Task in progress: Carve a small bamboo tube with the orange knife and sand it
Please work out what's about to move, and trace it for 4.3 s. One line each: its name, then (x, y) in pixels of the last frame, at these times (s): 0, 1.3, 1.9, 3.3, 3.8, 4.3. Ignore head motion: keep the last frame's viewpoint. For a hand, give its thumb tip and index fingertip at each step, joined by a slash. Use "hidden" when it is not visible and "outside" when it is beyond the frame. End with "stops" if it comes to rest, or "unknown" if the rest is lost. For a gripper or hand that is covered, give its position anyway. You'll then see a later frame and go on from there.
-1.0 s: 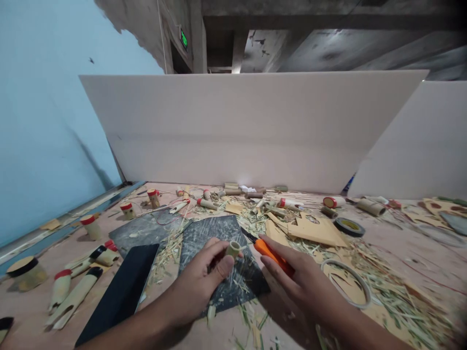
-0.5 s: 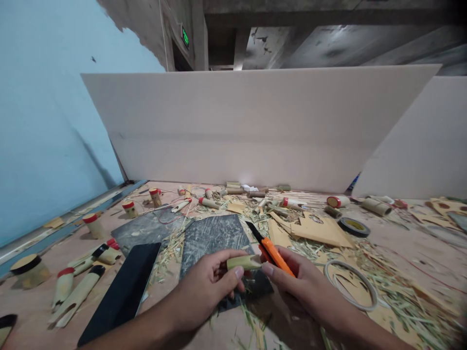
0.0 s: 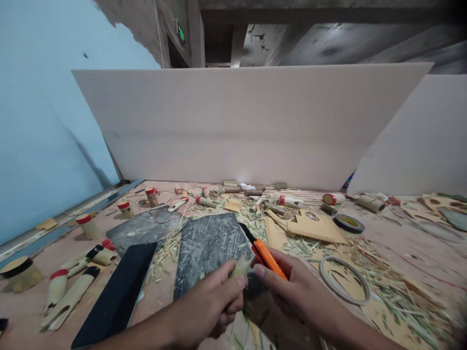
small bamboo tube: (239, 270) (223, 261) (224, 262) (223, 257) (222, 252) (227, 260)
orange utility knife: (266, 256) (265, 249) (253, 259) (267, 251) (265, 255) (266, 257)
left hand: (249, 274)/(245, 284) (243, 256)/(232, 273) (248, 267)/(236, 274) (238, 256)/(237, 264) (235, 256)/(232, 251) (245, 263)/(243, 262)
right hand: (252, 264)/(254, 271) (263, 258)/(256, 240) (253, 266)/(248, 249) (267, 247)/(261, 271) (263, 259)/(248, 243) (266, 264)/(251, 247)

